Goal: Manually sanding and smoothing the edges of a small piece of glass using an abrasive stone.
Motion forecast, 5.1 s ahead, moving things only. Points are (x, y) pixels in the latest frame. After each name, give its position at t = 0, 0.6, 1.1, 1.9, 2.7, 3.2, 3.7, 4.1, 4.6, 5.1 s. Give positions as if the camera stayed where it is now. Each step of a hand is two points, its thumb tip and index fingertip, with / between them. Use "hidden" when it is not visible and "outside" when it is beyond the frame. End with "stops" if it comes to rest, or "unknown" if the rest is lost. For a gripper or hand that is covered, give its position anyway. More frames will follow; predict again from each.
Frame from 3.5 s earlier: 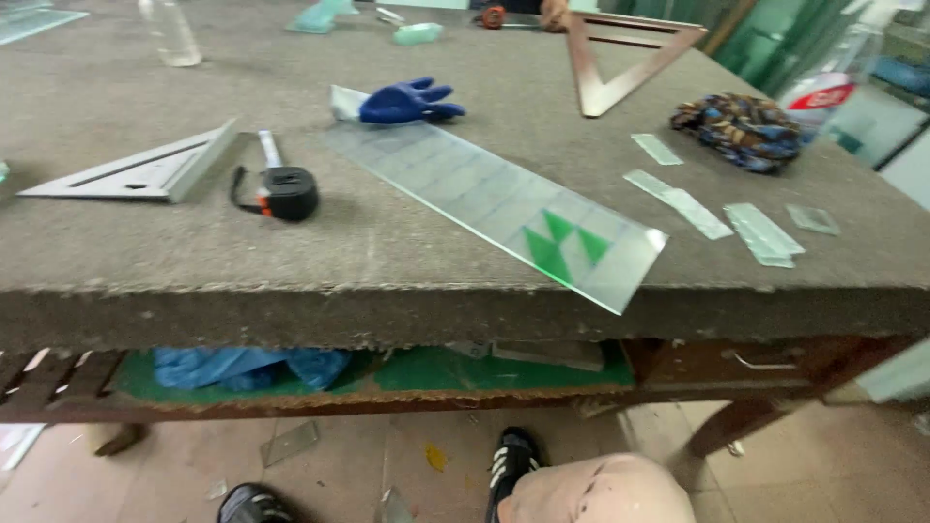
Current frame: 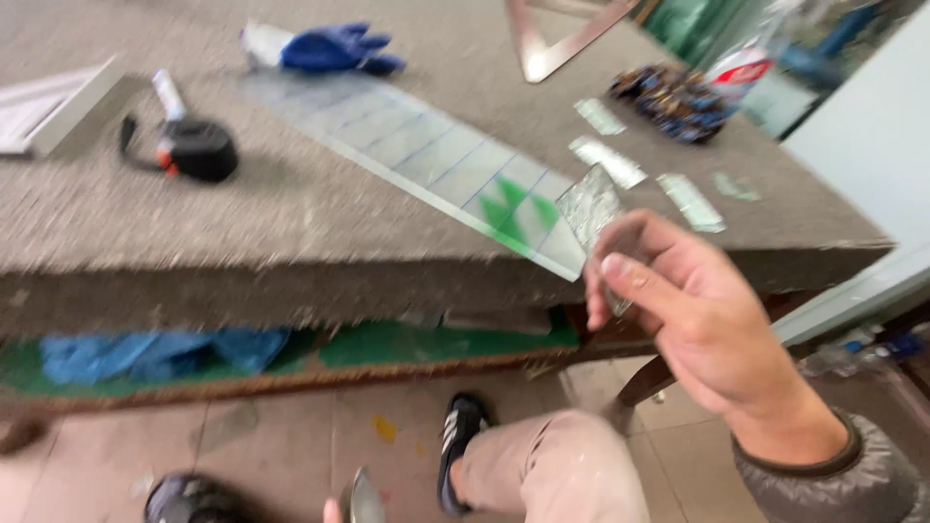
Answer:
small rectangular clear glass piece: (600, 232) (367, 499) outside outside outside (369, 509) (361, 511) (367, 498) hidden hidden
gray half-round abrasive stone: (363, 501) outside outside outside outside outside (349, 522) outside outside outside
left hand: (331, 504)/(359, 482) (292, 507)/(342, 487) (323, 500)/outside (311, 501)/outside (303, 517)/(328, 499) (300, 517)/outside (325, 509)/outside (308, 507)/(345, 510) (341, 519)/outside (336, 522)/outside
right hand: (604, 262)/(597, 263) (369, 490)/(379, 504) (360, 511)/(371, 522) (357, 521)/outside outside (363, 508)/(369, 513) (380, 516)/(382, 520) (372, 485)/(373, 497) outside outside

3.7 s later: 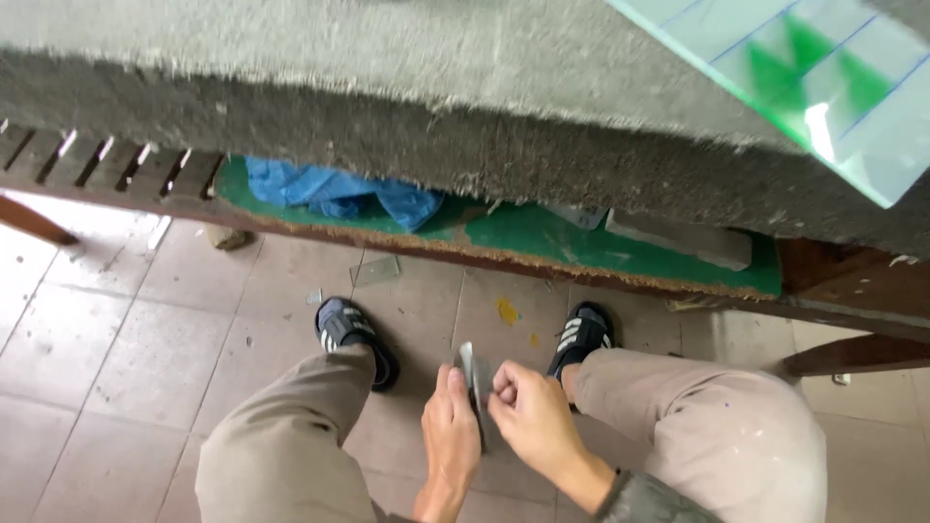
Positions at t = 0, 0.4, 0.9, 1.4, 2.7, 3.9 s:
small rectangular clear glass piece: (484, 389) (492, 381) hidden hidden (453, 503) (497, 385)
gray half-round abrasive stone: (471, 392) (465, 397) (472, 401) (471, 412) (464, 394) (471, 392)
left hand: (451, 374)/(465, 402) (437, 366)/(466, 379) (461, 383)/(459, 409) (457, 384)/(457, 409) (456, 382)/(452, 406) (435, 360)/(447, 359)
right hand: (500, 399)/(502, 404) (499, 371)/(498, 381) (451, 481)/(454, 492) outside (445, 492)/(458, 499) (496, 378)/(502, 392)

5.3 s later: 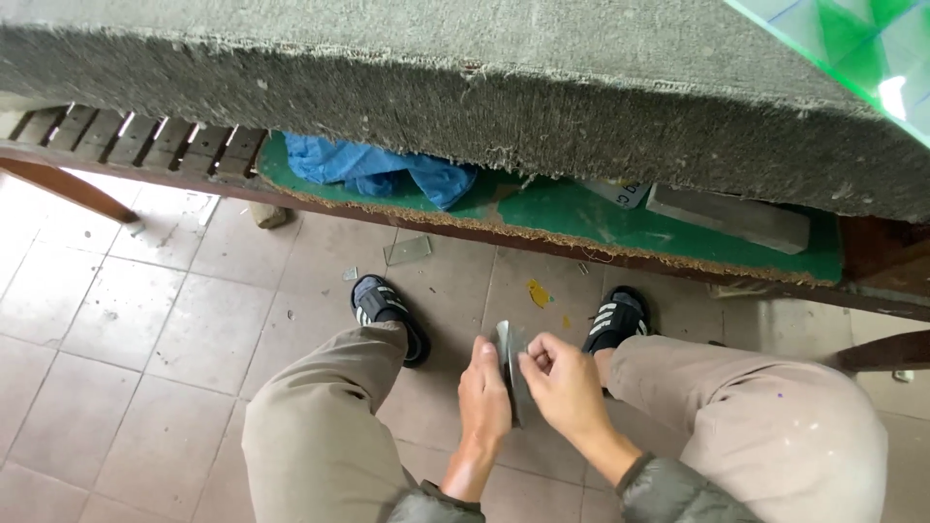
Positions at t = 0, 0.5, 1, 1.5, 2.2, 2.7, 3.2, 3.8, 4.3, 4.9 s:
small rectangular clear glass piece: (517, 363) (515, 364) (534, 337) (513, 361) (527, 354) (532, 337) (517, 359) (513, 372) (525, 356) (546, 322)
gray half-round abrasive stone: (509, 372) (505, 368) (492, 366) (495, 371) (499, 373) (500, 365) (493, 371) (488, 364) (496, 370) (486, 366)
left hand: (483, 347)/(494, 373) (480, 346)/(499, 367) (454, 339)/(489, 337) (461, 342)/(499, 339) (469, 345)/(505, 345) (462, 340)/(492, 336) (458, 345)/(499, 344) (459, 338)/(481, 329) (463, 341)/(484, 327) (450, 340)/(488, 340)
right hand: (521, 356)/(532, 373) (524, 367)/(529, 383) (539, 337)/(546, 331) (516, 359)/(522, 363) (517, 358)/(521, 363) (534, 344)/(552, 359) (518, 361)/(535, 379) (517, 384)/(538, 405) (531, 364)/(554, 387) (552, 332)/(558, 299)

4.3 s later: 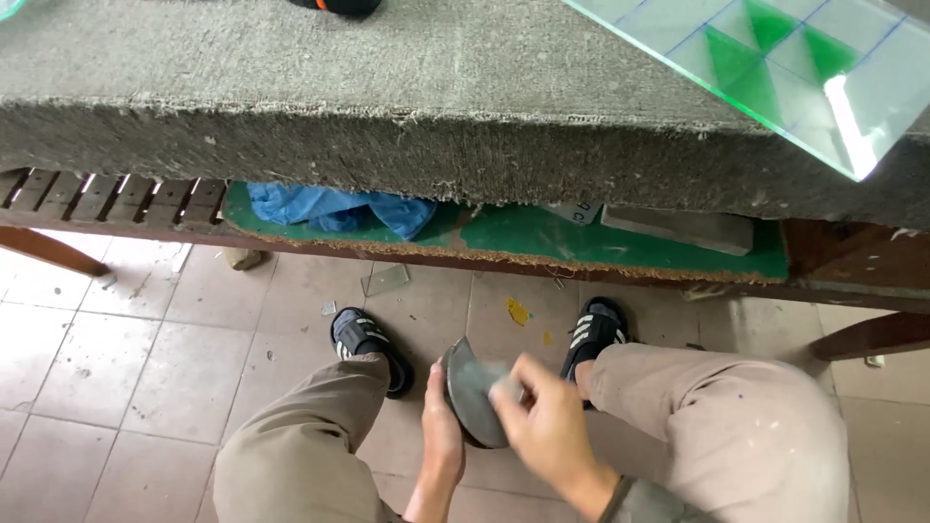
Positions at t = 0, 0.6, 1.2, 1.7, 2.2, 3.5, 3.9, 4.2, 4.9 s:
small rectangular clear glass piece: (493, 378) (513, 342) (486, 397) (487, 377) (482, 398) (499, 367) (499, 367) (494, 370) (485, 384)
left hand: (435, 368)/(457, 351) (423, 367)/(462, 364) (431, 365)/(471, 363) (441, 373)/(471, 361) (434, 374)/(467, 376) (429, 368)/(436, 357) (433, 369)/(439, 358) (433, 369)/(436, 358) (435, 367)/(444, 351)
right hand: (499, 385)/(523, 407) (519, 351)/(523, 318) (489, 403)/(489, 398) (483, 381)/(492, 397) (477, 398)/(497, 417) (501, 365)/(509, 387) (499, 364)/(509, 387) (498, 366)/(504, 390) (486, 385)/(497, 402)

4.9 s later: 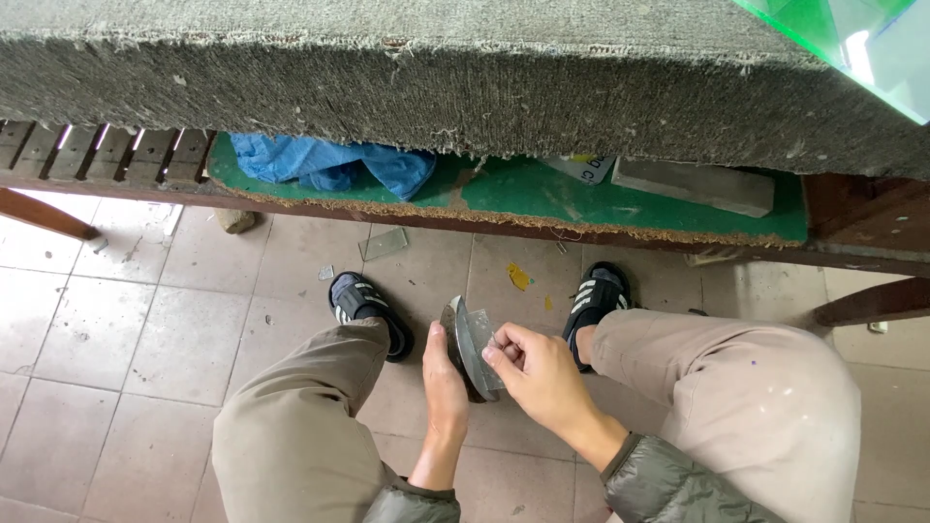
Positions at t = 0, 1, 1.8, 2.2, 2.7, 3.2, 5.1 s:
small rectangular clear glass piece: (485, 349) (478, 362) (495, 355) (496, 365) (492, 364) (498, 369) (519, 319)
gray half-round abrasive stone: (468, 350) (464, 351) (483, 360) (481, 356) (478, 358) (481, 356) hidden
left hand: (434, 332)/(443, 315) (432, 330)/(461, 318) (455, 341)/(472, 363) stops
right hand: (486, 350)/(498, 366) (486, 368)/(503, 385) (506, 356)/(513, 369) (502, 364)/(513, 377) (498, 366)/(507, 380) (503, 372)/(515, 387) (526, 312)/(523, 321)

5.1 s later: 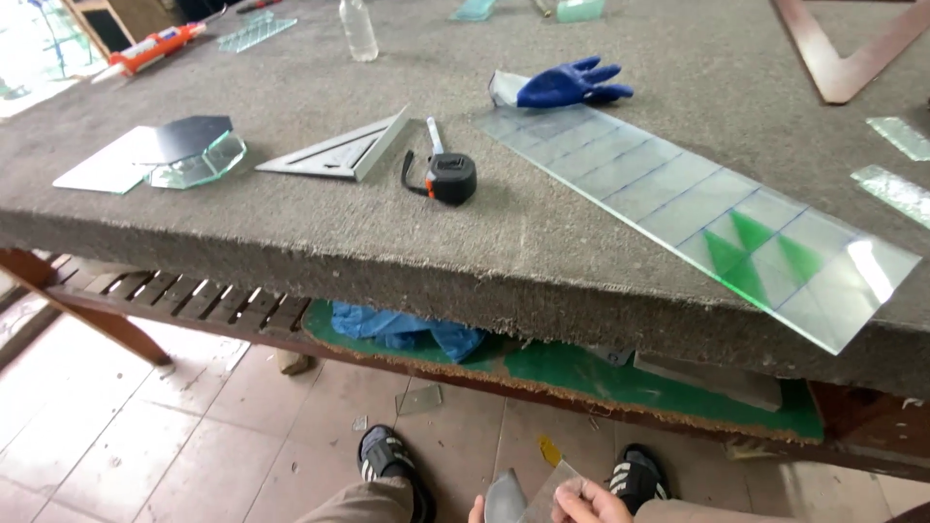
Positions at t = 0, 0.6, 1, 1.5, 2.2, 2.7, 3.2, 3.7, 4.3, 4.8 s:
small rectangular clear glass piece: (554, 495) outside outside outside outside (539, 498) (524, 515) outside (579, 480) outside
right hand: (561, 488)/(558, 498) outside (551, 511)/(544, 516) (540, 520)/outside outside (546, 508)/(557, 514) (527, 520)/outside outside (580, 473)/(574, 479) outside

